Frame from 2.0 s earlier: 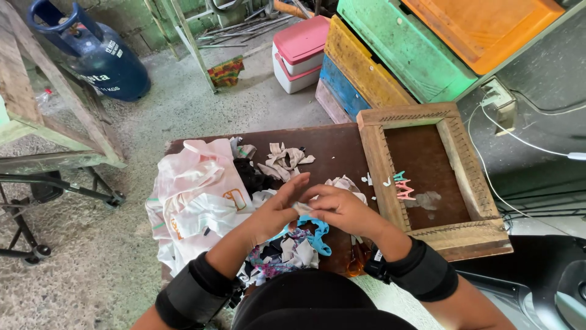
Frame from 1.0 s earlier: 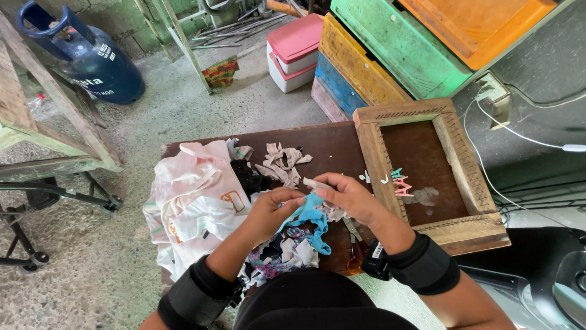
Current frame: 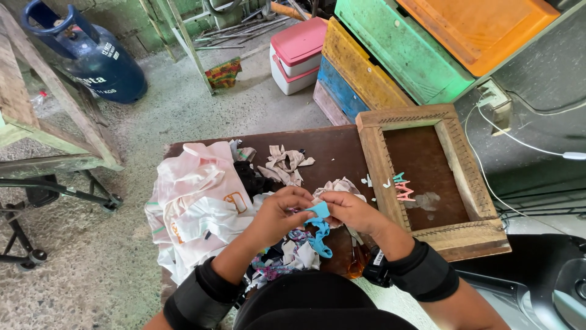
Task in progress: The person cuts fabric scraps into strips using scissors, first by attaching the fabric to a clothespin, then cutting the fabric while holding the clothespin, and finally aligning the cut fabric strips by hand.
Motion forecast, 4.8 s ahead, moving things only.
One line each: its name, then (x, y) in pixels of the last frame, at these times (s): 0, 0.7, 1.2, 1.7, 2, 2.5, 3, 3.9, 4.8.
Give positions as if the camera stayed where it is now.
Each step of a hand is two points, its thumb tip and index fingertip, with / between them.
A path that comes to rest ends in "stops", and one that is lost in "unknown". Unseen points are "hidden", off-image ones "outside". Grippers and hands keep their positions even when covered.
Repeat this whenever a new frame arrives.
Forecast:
pale pink-beige fabric strip: (335, 194) (328, 201) (327, 201) (322, 202) (319, 206) (324, 210) (324, 205) (308, 190) (332, 212)
left hand: (311, 216)/(314, 210) (291, 186)/(300, 183) (300, 183)/(300, 177) (305, 182)/(307, 175) (300, 183)/(302, 179) (310, 203)/(299, 195) (295, 186)/(290, 184) (293, 172)/(286, 171) (315, 214)/(322, 205)
right hand: (321, 205)/(314, 210) (322, 182)/(317, 182) (318, 172)/(313, 167) (320, 176)/(311, 172) (312, 191)/(311, 175) (321, 176)/(322, 177) (320, 191)/(311, 188) (303, 206)/(310, 196) (318, 202)/(314, 196)

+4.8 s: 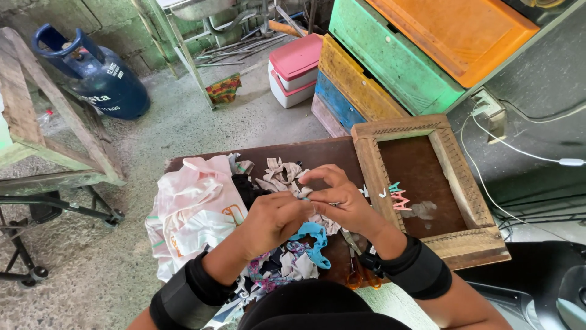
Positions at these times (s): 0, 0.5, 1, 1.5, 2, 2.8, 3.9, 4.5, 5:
pale pink-beige fabric strip: (323, 218) (324, 220) (317, 211) (318, 211) (322, 213) (332, 206) (326, 212) (338, 209) (339, 212)
left hand: (307, 220)/(313, 211) (313, 211)/(315, 192) (310, 208)/(307, 199) (309, 203)/(307, 197) (311, 201)/(316, 187) (326, 181)/(330, 173) (299, 190)/(299, 187) (308, 270)/(280, 264) (299, 271)/(277, 266)
right hand: (310, 209)/(307, 203) (319, 206)/(313, 206) (320, 200)/(322, 198) (317, 191)/(318, 197) (321, 197)/(325, 194) (341, 185)/(339, 186) (329, 201)/(332, 205) (339, 269)/(373, 260) (356, 268)/(382, 266)

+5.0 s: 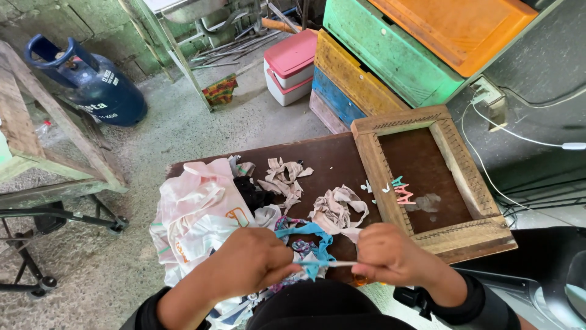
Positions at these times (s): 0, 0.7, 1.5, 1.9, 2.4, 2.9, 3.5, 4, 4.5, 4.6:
orange-handled scissors: (346, 260) (346, 260) (346, 260) (346, 260) (346, 260) (360, 247) (387, 268) (345, 216) (321, 213) (319, 212)
pale pink-beige fabric strip: (338, 212) (340, 205) (338, 210) (340, 211) (341, 212) (341, 203) (337, 207) (333, 208) (325, 212) (325, 212)
light blue fabric strip: (313, 244) (314, 234) (315, 243) (318, 246) (315, 240) (320, 232) (315, 232) (309, 235) (304, 236) (303, 235)
left hand: (299, 275)/(276, 271) (313, 256)/(317, 250) (314, 291)/(281, 281) (312, 280)/(301, 270) (311, 304)/(280, 292) (301, 228)/(290, 223) (289, 209)/(297, 218) (273, 193)/(282, 200) (275, 196)/(287, 201) (277, 197)/(286, 203)
right hand: (357, 268)/(383, 264) (330, 261)/(329, 246) (354, 295)/(369, 283) (337, 291)/(343, 271) (354, 303)/(384, 290) (364, 260)/(363, 253) (410, 282)/(391, 265) (364, 264)/(354, 214) (342, 257)/(333, 204) (342, 261)/(333, 205)

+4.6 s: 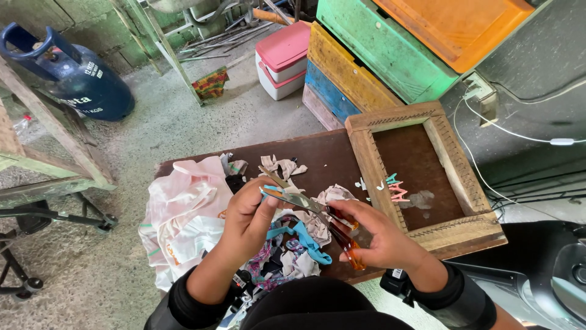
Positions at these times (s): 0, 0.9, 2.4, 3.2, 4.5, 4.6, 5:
orange-handled scissors: (320, 212) (320, 215) (332, 185) (341, 208) (325, 241) (324, 241) (321, 245)
light blue fabric strip: (303, 235) (306, 235) (316, 243) (310, 241) (308, 248) stops
left hand: (277, 196)/(286, 202) (279, 193)/(281, 208) (319, 229)/(321, 220) (292, 223)/(300, 213) (289, 246)/(301, 229) stops
right hand: (342, 259)/(332, 203) (342, 256)/(326, 210) (334, 218)/(334, 187) (359, 240)/(347, 202) (350, 271)/(327, 233) (350, 270)/(326, 234) (344, 276)/(323, 243)

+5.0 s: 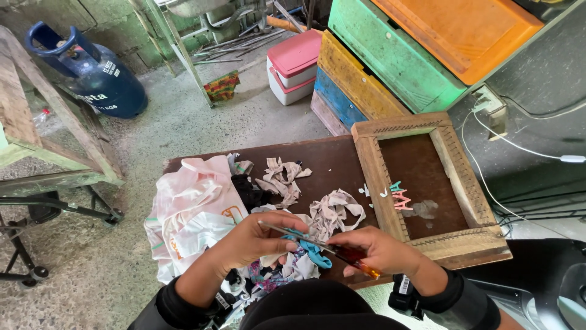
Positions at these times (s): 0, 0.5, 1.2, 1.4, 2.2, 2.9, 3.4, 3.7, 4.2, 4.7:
orange-handled scissors: (324, 247) (331, 196) (332, 179) stops
pale pink-beige fabric strip: (333, 212) (322, 222) (313, 223) (315, 233) (325, 219) (325, 221) (327, 214) stops
light blue fabric strip: (312, 251) (304, 240) (302, 247) (308, 242) (340, 223) (331, 209) (300, 227) (318, 232) (409, 213) (317, 240)
left hand: (292, 248)/(304, 233) (266, 206)/(270, 194) (284, 232)/(301, 206) (301, 227)/(311, 191) (219, 243)/(223, 241) (190, 238)/(198, 226) (211, 227)/(216, 231) (317, 247)/(323, 233) (226, 246)/(235, 241) (300, 241)/(302, 233)
right hand: (346, 279)/(326, 245) (335, 215)/(332, 198) (317, 224)/(304, 187) (314, 232)/(310, 212) (508, 170)/(493, 196) (510, 186)/(492, 210) (387, 209)/(385, 213) (326, 263)/(314, 220) (567, 191)/(536, 206) (308, 255)/(298, 221)

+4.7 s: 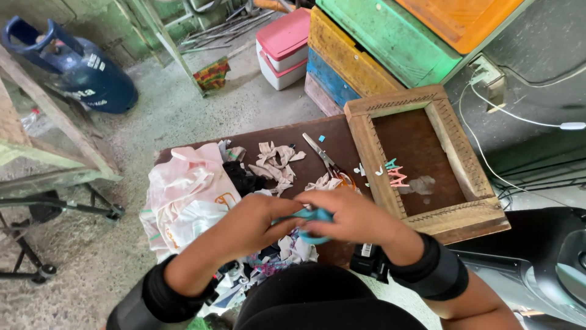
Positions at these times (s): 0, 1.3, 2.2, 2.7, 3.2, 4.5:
light blue fabric strip: (315, 224) (426, 151) (458, 149) (320, 243) (445, 161) (334, 209)
pink and purple patterned fabric strip: (265, 262) (265, 262) (313, 205) (296, 258) (354, 205) (327, 210)
left hand: (297, 225)/(299, 217) (205, 216)/(217, 212) (220, 250)/(227, 248) (306, 234)/(310, 224) (215, 254)/(224, 254) (288, 249)/(287, 249)
right hand: (306, 239)/(294, 205) (496, 121)/(482, 136) (507, 123)/(492, 135) (317, 247)/(311, 229) (495, 134)/(486, 135) (356, 209)/(356, 214)

